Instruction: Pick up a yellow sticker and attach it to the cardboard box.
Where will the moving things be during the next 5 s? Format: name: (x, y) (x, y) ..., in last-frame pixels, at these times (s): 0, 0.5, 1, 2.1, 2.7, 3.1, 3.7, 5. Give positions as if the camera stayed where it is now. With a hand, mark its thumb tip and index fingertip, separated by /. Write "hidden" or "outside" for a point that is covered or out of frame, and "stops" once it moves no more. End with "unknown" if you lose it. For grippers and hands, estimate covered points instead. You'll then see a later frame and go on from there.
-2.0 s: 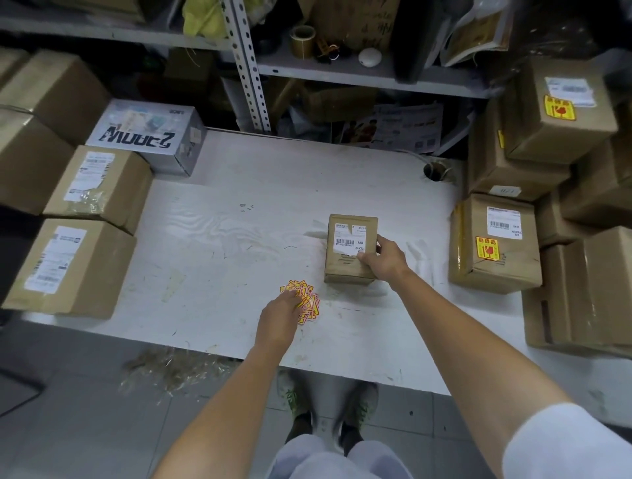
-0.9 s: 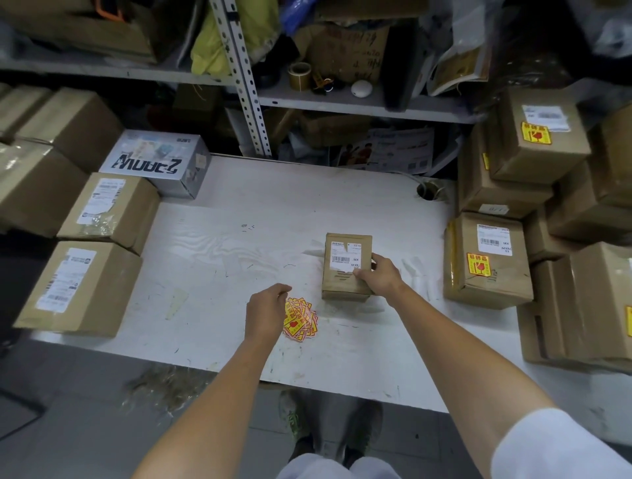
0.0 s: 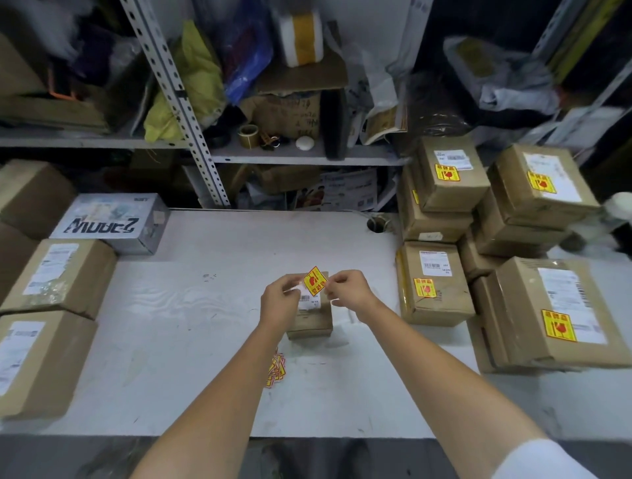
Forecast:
yellow fragile sticker: (314, 281) (318, 283) (329, 282) (330, 290) (321, 280) (312, 285) (320, 285) (317, 311)
translucent sticker backing paper: hidden hidden hidden hidden (279, 300) (244, 301) (260, 298) hidden
left hand: (295, 294)/(307, 279) (306, 290)/(312, 278) (312, 289)/(318, 285) (325, 289)/(328, 290) (269, 310)/(274, 310) (242, 301)/(243, 306) (257, 305)/(254, 290) (294, 309)/(288, 293)
right hand: (330, 289)/(327, 290) (335, 284)/(332, 285) (346, 282)/(342, 282) (330, 288)/(326, 291) (337, 281)/(329, 283) (322, 282)/(318, 284) (336, 286)/(331, 282) (321, 312)/(326, 313)

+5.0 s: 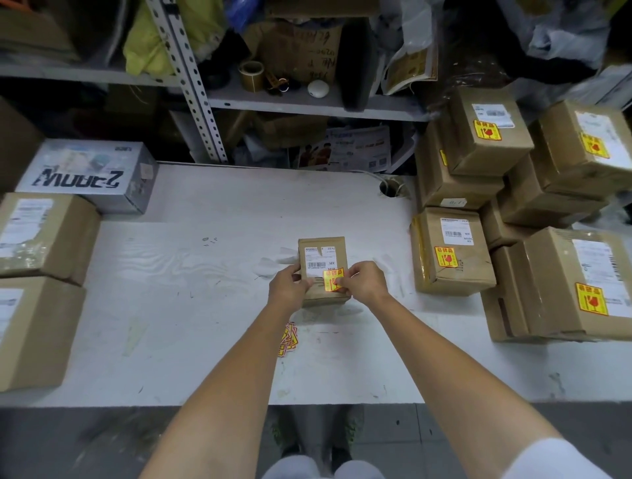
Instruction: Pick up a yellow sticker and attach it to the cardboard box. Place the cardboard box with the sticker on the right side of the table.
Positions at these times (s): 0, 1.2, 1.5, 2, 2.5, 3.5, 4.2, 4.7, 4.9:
small cardboard box with white label: (323, 270) (343, 229) (406, 225) (464, 225) stops
yellow fragile sticker: (334, 279) (491, 231) stops
cardboard box with long white label: (34, 333) (34, 333) (34, 333) (34, 333) (34, 333) (34, 333) (34, 333) outside outside
left hand: (310, 278)/(301, 261) (332, 239)/(319, 221) (398, 232)/(395, 214) (468, 229)/(460, 216) (478, 224)/(467, 213) (165, 225)/(157, 216) outside outside outside
right hand: (337, 281)/(344, 282) (355, 246)/(360, 224) (421, 240)/(425, 215) (484, 238)/(486, 217) (494, 230)/(493, 215) (271, 198)/(278, 189) (35, 292)/(56, 273) (8, 319)/(47, 288) outside/(29, 294)

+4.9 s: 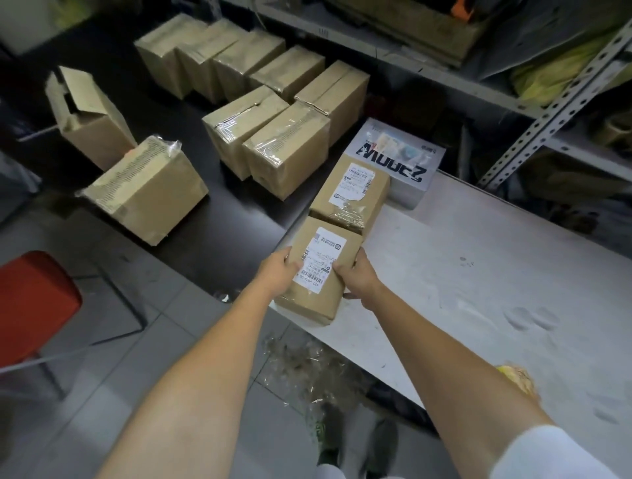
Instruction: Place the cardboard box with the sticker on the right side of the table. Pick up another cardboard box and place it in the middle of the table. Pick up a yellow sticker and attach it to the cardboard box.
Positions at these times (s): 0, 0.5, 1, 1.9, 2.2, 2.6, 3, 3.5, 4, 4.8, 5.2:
cardboard box with long white label: (320, 269) (388, 282) (628, 324) outside outside outside outside outside outside stops
yellow fragile sticker: hidden hidden hidden hidden hidden hidden (518, 385) (569, 349) outside outside outside
left hand: (300, 262)/(301, 252) (376, 269)/(373, 255) (616, 313)/(606, 294) outside/(620, 326) (594, 361)/(566, 350) (535, 400)/(524, 376) (523, 394)/(514, 378) (555, 343)/(565, 345) outside outside outside
right hand: (335, 262)/(350, 245) (408, 273)/(416, 251) outside outside outside outside outside outside outside outside outside

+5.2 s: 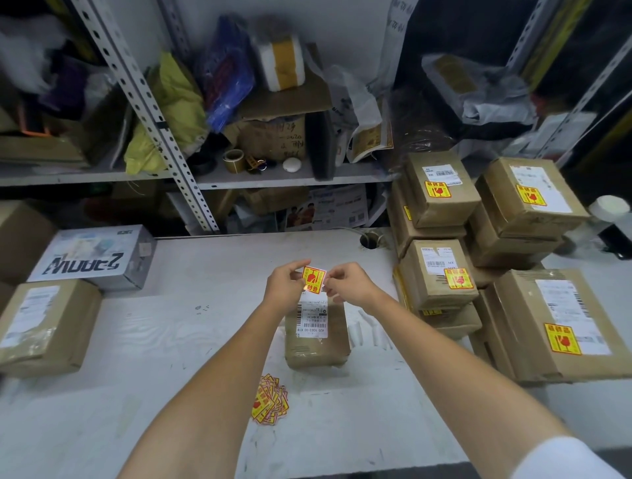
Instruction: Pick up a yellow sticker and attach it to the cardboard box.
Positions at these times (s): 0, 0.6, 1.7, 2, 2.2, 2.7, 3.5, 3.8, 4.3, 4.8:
yellow fragile sticker: (313, 279) (316, 276) (327, 282) (329, 282) (328, 284) (330, 281) (334, 293) (334, 298) (336, 302) (334, 296)
left hand: (303, 279)/(306, 259) (310, 277)/(303, 254) (325, 284)/(326, 279) (326, 283)/(329, 278) (323, 283)/(327, 279) (326, 284)/(329, 280) (331, 287)/(333, 283) (326, 291)/(332, 291) (326, 292)/(329, 302) (324, 291)/(327, 291)
right hand: (327, 280)/(322, 282) (329, 278)/(325, 282) (329, 280)/(326, 285) (332, 283)/(329, 287) (330, 285)/(328, 288) (331, 283)/(326, 285) (331, 285)/(328, 293) (331, 290)/(330, 298) (333, 294)/(333, 303) (343, 296)/(341, 303)

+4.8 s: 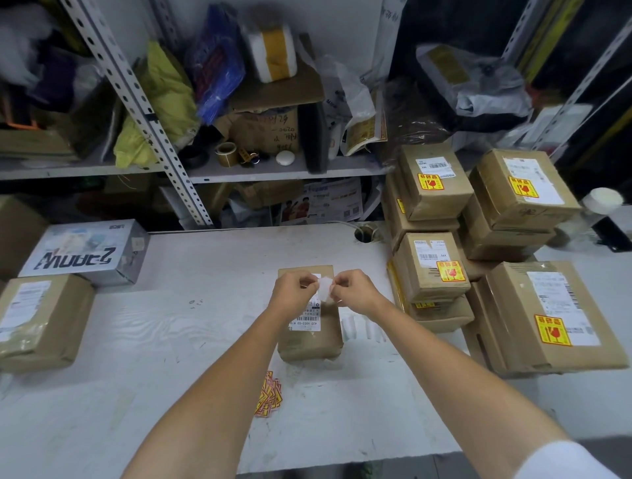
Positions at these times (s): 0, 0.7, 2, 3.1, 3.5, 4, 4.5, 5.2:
cardboard box with long white label: (310, 315) (310, 315) (309, 311) (311, 312) (301, 288) (341, 228) (398, 246) (415, 242)
yellow fragile sticker: (320, 287) (304, 297) (295, 281) (361, 193) stops
translucent sticker backing paper: (329, 292) (348, 306) hidden hidden hidden hidden hidden hidden
left hand: (316, 285)/(319, 284) (293, 289)/(296, 287) (292, 282)/(289, 277) (288, 291)/(284, 280) (276, 287)/(272, 269) (308, 229)/(300, 209) (397, 255)/(394, 244) (453, 247)/(446, 241)
right hand: (336, 289)/(333, 296) (351, 299)/(350, 305) (323, 302)/(329, 293) (324, 301)/(327, 289) (313, 283)/(314, 269) (346, 230)/(349, 212) (442, 254)/(446, 237) (494, 244)/(490, 232)

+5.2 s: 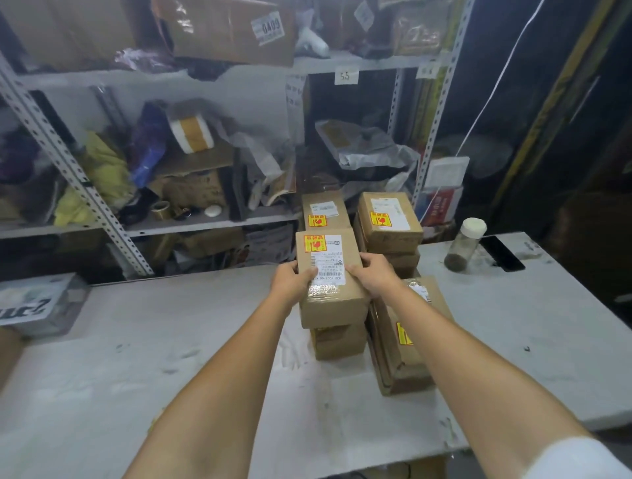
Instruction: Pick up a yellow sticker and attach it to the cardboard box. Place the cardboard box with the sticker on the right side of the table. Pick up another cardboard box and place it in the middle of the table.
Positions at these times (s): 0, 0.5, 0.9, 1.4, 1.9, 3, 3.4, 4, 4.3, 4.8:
cardboard box with long white label: (331, 276) (335, 274) (335, 274) (296, 276) stops
taped cardboard box with torn label: (9, 356) (9, 356) (9, 356) (9, 356) (9, 356) outside outside (99, 323) (161, 322) (226, 336)
left hand: (315, 268)/(314, 265) (320, 264)/(316, 261) (306, 267)/(299, 261) (109, 322)/(114, 310) outside outside outside (33, 338)/(39, 325) (108, 331)/(108, 316) (188, 336)/(191, 327)
right hand: (346, 263)/(351, 255) (350, 261)/(355, 255) (350, 259)/(354, 257) (230, 287)/(246, 281) (53, 334)/(79, 313) outside outside (77, 325)/(93, 296) (144, 324)/(162, 299) (219, 329)/(232, 310)

